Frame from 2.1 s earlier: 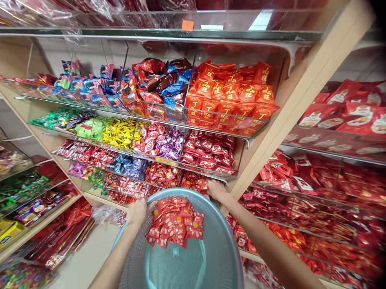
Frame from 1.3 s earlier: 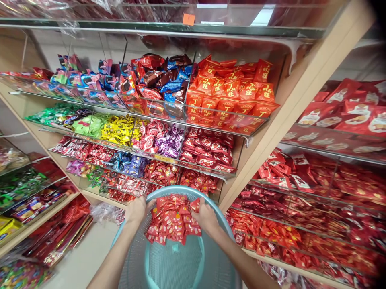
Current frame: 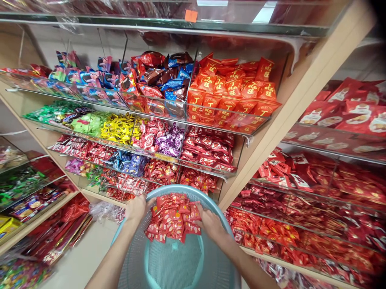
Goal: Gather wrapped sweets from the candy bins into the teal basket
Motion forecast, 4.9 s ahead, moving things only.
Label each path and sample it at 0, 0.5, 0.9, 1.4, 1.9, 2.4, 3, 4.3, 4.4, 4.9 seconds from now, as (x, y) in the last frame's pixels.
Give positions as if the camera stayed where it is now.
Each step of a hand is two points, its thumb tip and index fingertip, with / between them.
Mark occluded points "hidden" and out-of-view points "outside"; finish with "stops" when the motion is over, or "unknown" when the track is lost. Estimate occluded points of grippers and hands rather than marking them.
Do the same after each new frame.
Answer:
teal plastic basket: (175, 252) (174, 250) (173, 238) (173, 239) (172, 239) (172, 240) (172, 243) (173, 245) stops
handful of red wrapped sweets: hidden hidden hidden hidden hidden (206, 183) (200, 186) (191, 208) (190, 208) (196, 211)
right hand: (198, 222)/(197, 204) (199, 200)/(201, 188) (202, 185)/(208, 180) (193, 182)/(202, 180) (193, 185)/(199, 182) (204, 183)/(206, 180) (202, 181)/(202, 178) (193, 205)/(197, 206) (192, 206)/(196, 207) (197, 205)/(202, 205)

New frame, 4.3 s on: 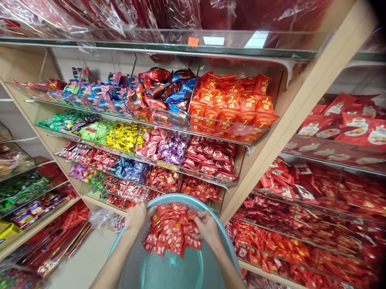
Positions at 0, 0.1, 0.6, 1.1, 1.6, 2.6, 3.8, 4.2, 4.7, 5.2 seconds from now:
handful of red wrapped sweets: hidden hidden hidden hidden hidden hidden hidden (194, 191) (199, 189) (179, 203)
right hand: (195, 215)/(199, 217) (193, 216)/(198, 218) (199, 215)/(204, 216) (196, 207)/(202, 204) (190, 215)/(194, 210) unknown

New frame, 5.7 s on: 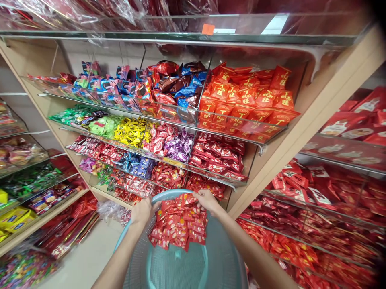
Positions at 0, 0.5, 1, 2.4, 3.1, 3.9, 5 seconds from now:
handful of red wrapped sweets: (187, 199) (178, 196) (171, 202) (172, 201) (173, 200) hidden hidden
right hand: (192, 193)/(198, 200) (184, 190)/(187, 199) (179, 191)/(181, 194) (211, 195)/(209, 184) (210, 189)/(210, 181) (200, 211)/(191, 212) (176, 220)/(175, 219)

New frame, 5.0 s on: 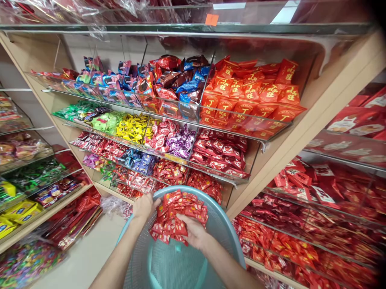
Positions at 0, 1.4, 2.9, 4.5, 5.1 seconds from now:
right hand: (177, 215)/(176, 214) (174, 220)/(172, 219) (156, 241)/(157, 240) (163, 229)/(162, 232) (236, 270)/(249, 251)

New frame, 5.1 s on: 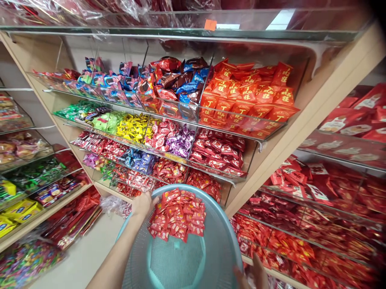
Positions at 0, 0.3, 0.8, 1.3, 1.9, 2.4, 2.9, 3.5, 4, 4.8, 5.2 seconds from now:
teal plastic basket: (179, 250) (178, 252) (175, 252) (188, 248) (174, 256) (169, 247) (171, 249) (161, 251) (162, 244) (145, 225) (146, 218)
pile of red wrapped sweets: (177, 214) (176, 215) (169, 218) (165, 231) (146, 248) (144, 243) (146, 245) (137, 248) (136, 239) (126, 214) (130, 209)
left hand: (158, 196)/(151, 196) (156, 197)/(149, 196) (144, 204)/(135, 211) (136, 244)/(128, 259) (153, 187)/(150, 189) (160, 191)/(153, 198) (165, 189)/(156, 193) (153, 192)/(145, 198) (157, 186)/(149, 192) (151, 179)/(146, 183) (152, 176)/(148, 180)

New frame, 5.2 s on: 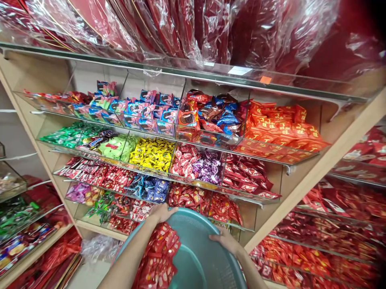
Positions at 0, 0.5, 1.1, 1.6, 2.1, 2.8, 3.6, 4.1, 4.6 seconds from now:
teal plastic basket: (181, 265) (180, 267) (182, 273) (182, 277) stops
pile of red wrapped sweets: (158, 256) (159, 258) (157, 263) (156, 266) stops
dark red patterned wrapped sweet: hidden hidden hidden (189, 243) (182, 247) (186, 249) stops
dark red patterned wrapped sweet: hidden hidden hidden hidden hidden (202, 206) (192, 242) (191, 242) hidden
right hand: (209, 234)/(207, 231) (196, 198)/(198, 191) (197, 199)/(197, 186) (196, 252)/(190, 234) (191, 254)/(183, 241) (202, 205)/(204, 208) (196, 233)/(199, 243) (196, 236)/(198, 246) unknown

